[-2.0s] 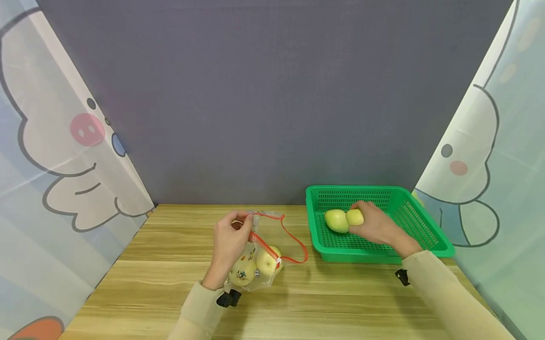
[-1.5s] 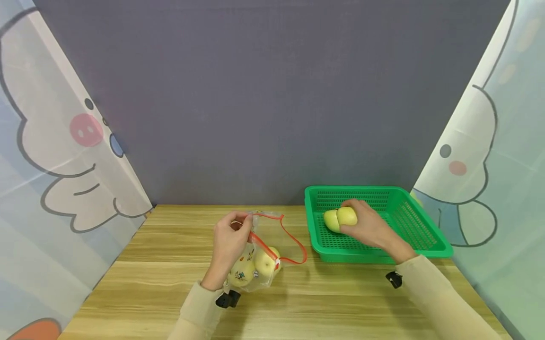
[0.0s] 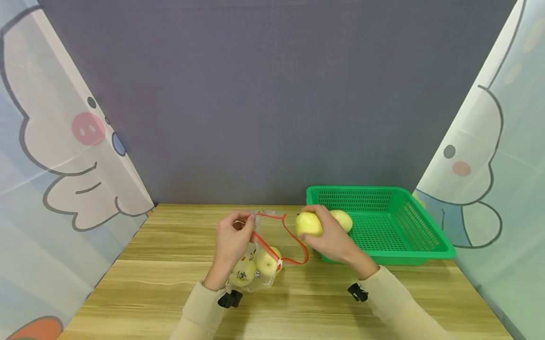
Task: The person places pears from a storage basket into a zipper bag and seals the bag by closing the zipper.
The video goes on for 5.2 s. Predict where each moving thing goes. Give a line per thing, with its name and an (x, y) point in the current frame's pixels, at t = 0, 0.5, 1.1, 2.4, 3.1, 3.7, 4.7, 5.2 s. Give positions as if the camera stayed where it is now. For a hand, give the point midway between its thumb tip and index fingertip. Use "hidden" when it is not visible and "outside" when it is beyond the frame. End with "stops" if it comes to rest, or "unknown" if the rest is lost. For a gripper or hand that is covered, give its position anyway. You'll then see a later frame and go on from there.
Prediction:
yellow pear: (308, 225) (298, 232) (286, 237) hidden hidden hidden hidden hidden
yellow pear: (342, 221) (342, 221) (342, 221) (342, 221) (342, 221) (342, 221) (330, 218) (331, 219)
right hand: (302, 227) (291, 235) (278, 240) (287, 228) (307, 216) (320, 208) (325, 218) (331, 225)

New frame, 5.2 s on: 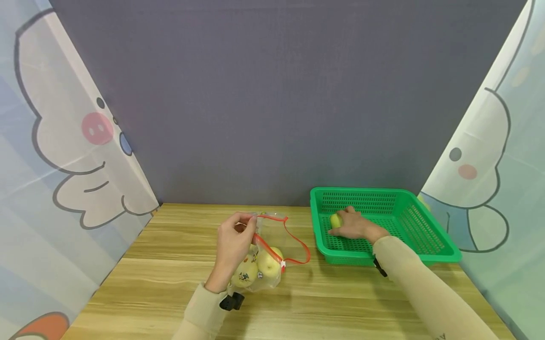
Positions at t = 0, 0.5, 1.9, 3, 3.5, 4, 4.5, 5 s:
yellow pear: (336, 221) (336, 223) (339, 230) (344, 231) (347, 225) (343, 222) (331, 222) (320, 228)
right hand: (335, 226) (335, 229) (338, 237) (343, 243) (346, 236) (341, 229) (329, 230) (314, 234)

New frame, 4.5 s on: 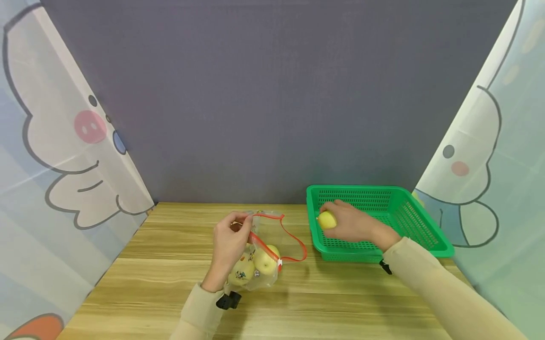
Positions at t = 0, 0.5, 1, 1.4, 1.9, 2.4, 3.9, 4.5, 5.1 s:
yellow pear: (327, 220) (316, 225) (298, 233) (288, 239) (284, 232) (259, 233) (265, 238) stops
left hand: (249, 221) (251, 220) (251, 221) (251, 221) (252, 221) (250, 220) (260, 226) (268, 255) (283, 283)
right hand: (325, 228) (311, 231) (289, 238) (277, 244) (274, 234) (275, 230) (284, 228) stops

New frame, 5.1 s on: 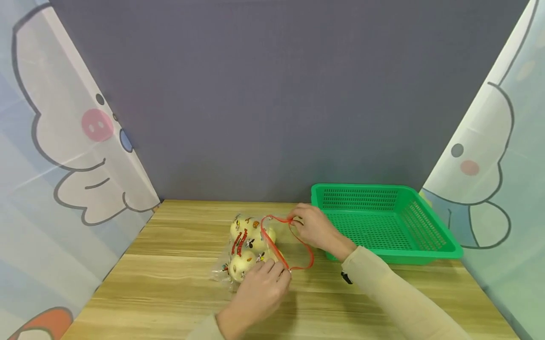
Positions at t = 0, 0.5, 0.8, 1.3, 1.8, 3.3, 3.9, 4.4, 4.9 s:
clear zipper bag with red seal: (257, 247) (263, 237) (265, 233) (264, 236) (273, 233) (275, 233) (270, 236) (266, 239) (267, 240)
yellow pear: (266, 236) (270, 235) (276, 243) (281, 256) (288, 251) (288, 250) (287, 254) (280, 256) (278, 257)
left hand: (285, 282) (274, 254) (245, 229) (220, 208) (215, 203) (221, 200) stops
right hand: (289, 225) (294, 220) (296, 213) (306, 205) (329, 200) (313, 195) (256, 201) (232, 199) (223, 199)

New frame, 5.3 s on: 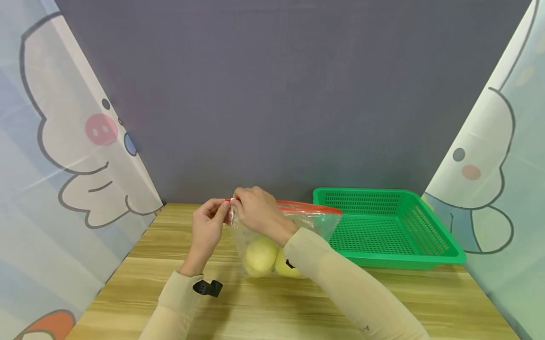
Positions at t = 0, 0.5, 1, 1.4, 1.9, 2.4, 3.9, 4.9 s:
right hand: (229, 205) (236, 205) (237, 204) (236, 205) (245, 205) (249, 204) (268, 205) (280, 205)

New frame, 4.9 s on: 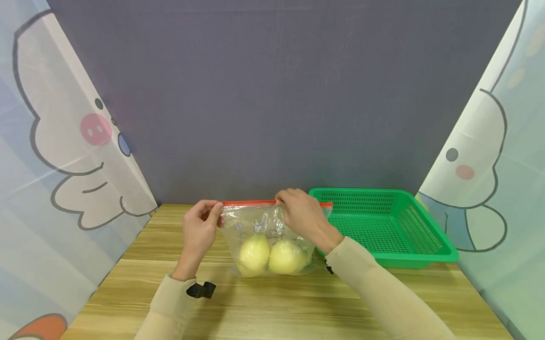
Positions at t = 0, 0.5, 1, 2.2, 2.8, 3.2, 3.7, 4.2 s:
right hand: (275, 205) (283, 205) (287, 206) (297, 207) (301, 207) (302, 206) (305, 205) (308, 205)

